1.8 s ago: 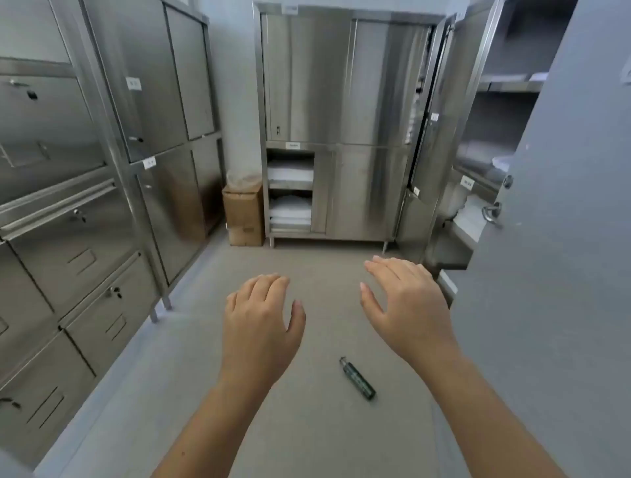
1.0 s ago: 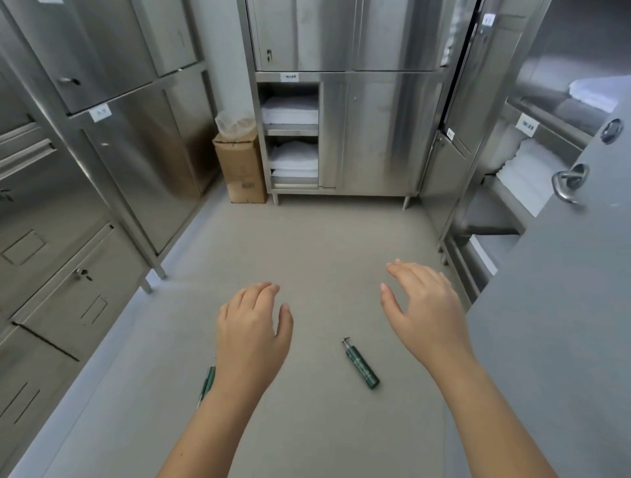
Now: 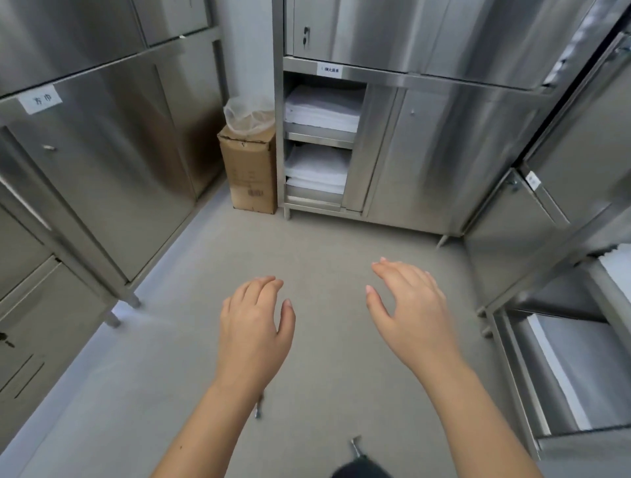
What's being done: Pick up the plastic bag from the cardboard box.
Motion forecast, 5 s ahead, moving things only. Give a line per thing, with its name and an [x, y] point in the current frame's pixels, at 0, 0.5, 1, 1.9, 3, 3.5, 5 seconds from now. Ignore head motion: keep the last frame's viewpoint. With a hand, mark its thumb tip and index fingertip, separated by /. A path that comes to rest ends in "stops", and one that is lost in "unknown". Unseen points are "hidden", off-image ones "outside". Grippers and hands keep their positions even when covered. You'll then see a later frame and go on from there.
clear plastic bag: [248, 116] [248, 116] [248, 116] [248, 116] [253, 112] [254, 117] [228, 98]
left hand: [285, 301]/[279, 289] [306, 161]/[300, 162] [280, 113]/[274, 118] [208, 86]/[207, 87] [227, 106]/[223, 107] [225, 108]/[224, 109] [207, 59]/[209, 56]
right hand: [373, 286]/[373, 270] [350, 158]/[349, 157] [309, 107]/[307, 109] [231, 80]/[232, 78] [261, 108]/[264, 105] [271, 112]/[274, 108] [241, 62]/[239, 61]

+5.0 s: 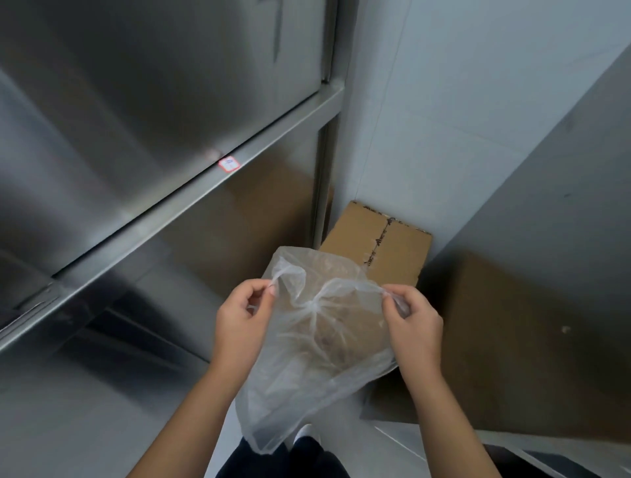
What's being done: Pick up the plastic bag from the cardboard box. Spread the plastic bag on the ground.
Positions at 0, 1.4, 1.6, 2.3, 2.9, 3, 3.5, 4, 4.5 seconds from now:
clear plastic bag: [314, 340] outside hidden hidden hidden hidden hidden hidden hidden
right hand: [386, 293]/[380, 286] outside unknown

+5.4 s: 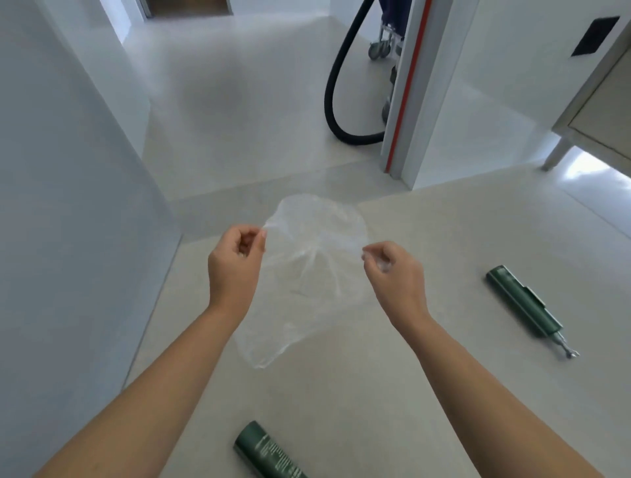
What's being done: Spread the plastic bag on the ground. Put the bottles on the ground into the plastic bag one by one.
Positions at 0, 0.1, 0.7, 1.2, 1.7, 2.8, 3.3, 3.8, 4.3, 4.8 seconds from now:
clear plastic bag: [304, 271] [312, 278] [325, 314] [322, 326] [324, 339] [323, 346] [328, 332] [336, 327] [342, 346] [333, 363]
green pump bottle: [271, 456] [271, 456] [271, 456] [271, 456] [271, 456] [294, 458] [333, 409] [360, 388] [339, 359] [315, 341]
left hand: [262, 230]/[263, 234] [271, 259]/[272, 262] [294, 336]/[293, 340] [297, 378]/[296, 379] [310, 404]/[305, 405] [295, 380]/[293, 383] [287, 348]/[287, 353] [283, 336]/[281, 343] [307, 347]/[300, 353] [305, 347]/[298, 355]
right hand: [369, 254]/[361, 251] [371, 279]/[362, 276] [379, 347]/[375, 343] [351, 431]/[349, 422] outside outside [394, 469]/[384, 458] [420, 456]/[409, 447] [374, 409]/[370, 408] [331, 378]/[326, 377]

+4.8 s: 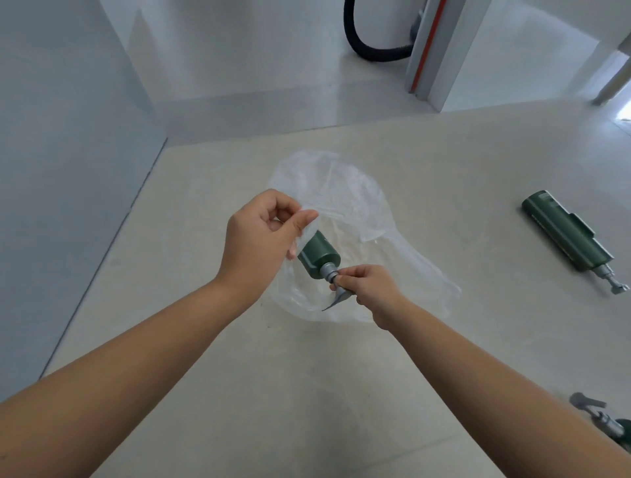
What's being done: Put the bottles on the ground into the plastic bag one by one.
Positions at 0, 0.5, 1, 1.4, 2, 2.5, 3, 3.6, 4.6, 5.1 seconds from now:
clear plastic bag: [350, 232] [329, 232] [353, 239] [344, 249] [338, 260] [373, 274] [414, 287] [421, 286] [421, 283] [414, 283]
green pump bottle: [317, 252] [314, 247] [320, 248] [303, 237] [302, 252] stops
green pump bottle: [619, 430] [619, 430] [619, 430] [619, 430] [619, 430] [619, 430] [619, 430] outside outside outside
left hand: [312, 208]/[301, 216] [281, 214]/[271, 223] [309, 216]/[297, 225] [297, 223]/[286, 233] [301, 235]/[291, 241] [411, 277]/[404, 286] [491, 294]/[482, 303] [489, 293]/[484, 301] [494, 280]/[487, 289] [485, 266]/[476, 275]
right hand: [338, 280]/[331, 280] [327, 277]/[321, 277] [335, 287]/[327, 287] [313, 278]/[310, 274] [315, 311]/[314, 303] [440, 350]/[438, 342] [609, 409]/[615, 398] [582, 403]/[581, 388] [611, 381]/[612, 367] [628, 342]/outside

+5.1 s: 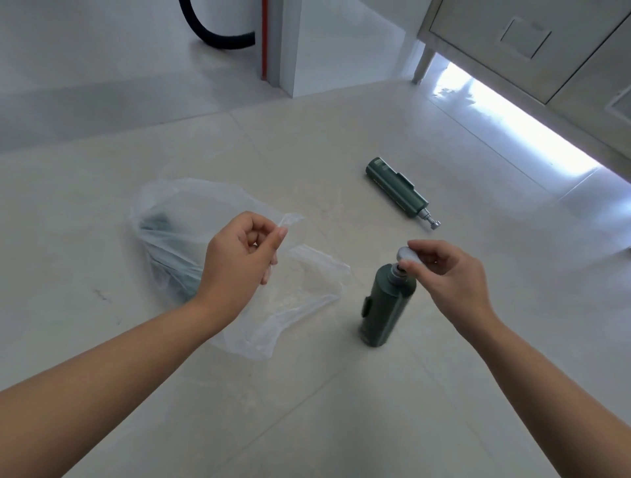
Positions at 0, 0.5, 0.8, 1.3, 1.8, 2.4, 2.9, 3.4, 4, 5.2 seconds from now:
clear plastic bag: [222, 256] [224, 255] [228, 256] [219, 257] [222, 258] [209, 247] [185, 237] [180, 238] [195, 246] hidden
green pump bottle: [172, 258] [172, 258] [172, 258] [172, 258] [172, 258] [172, 258] hidden hidden hidden [209, 314]
green pump bottle: [386, 302] [371, 289] [374, 295] [368, 271] [276, 267] [185, 250] [162, 238] [185, 241] [188, 251] hidden
left hand: [282, 226]/[275, 236] [291, 226]/[284, 236] [294, 226]/[287, 235] [289, 225]/[283, 235] [243, 200]/[237, 211] [161, 192]/[153, 203] [145, 196]/[134, 207] [151, 196]/[144, 207] [171, 207]/[165, 220] unknown
right hand: [401, 261]/[407, 242] [408, 269]/[406, 255] [409, 282]/[407, 270] [426, 264]/[427, 251] [329, 277]/[329, 262] [252, 277]/[256, 263] [221, 267]/[223, 253] [232, 275]/[240, 271] [251, 279]/[254, 277] unknown

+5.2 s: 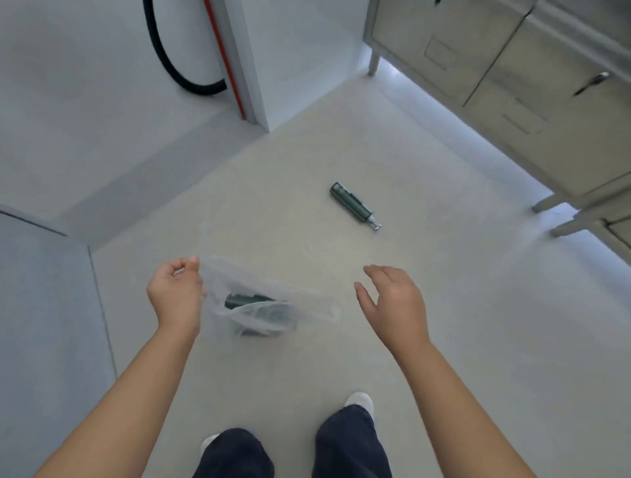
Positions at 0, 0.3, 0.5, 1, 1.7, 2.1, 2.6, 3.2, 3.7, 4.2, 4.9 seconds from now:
clear plastic bag: [258, 301] [283, 359] [334, 350] [408, 69] [368, 44] [321, 158] [308, 182] [345, 208] [348, 211] [350, 212] [352, 208]
green pump bottle: [254, 323] [340, 421] [432, 458] [422, 3] [367, 5] [338, 159] [324, 187] [353, 212] hidden hidden hidden
green pump bottle: [252, 304] [331, 381] [397, 387] [393, 54] [357, 36] [332, 163] [315, 185] [345, 208] hidden hidden hidden
left hand: [191, 256]/[192, 265] [156, 252]/[158, 273] [164, 190]/[181, 215] outside outside [259, 124]/[267, 125] [264, 146]/[269, 152] [334, 191]/[338, 196] [341, 199]/[345, 204] [336, 202]/[341, 205] [340, 191]/[344, 196]
right hand: [359, 285]/[364, 278] [507, 280]/[503, 260] outside/[620, 243] [589, 20]/[583, 10] [447, 1]/[430, 0] [370, 124]/[358, 117] [322, 163]/[316, 156] [355, 196]/[350, 187] [376, 219]/[371, 211] [372, 227]/[371, 222] [378, 223]/[373, 223]

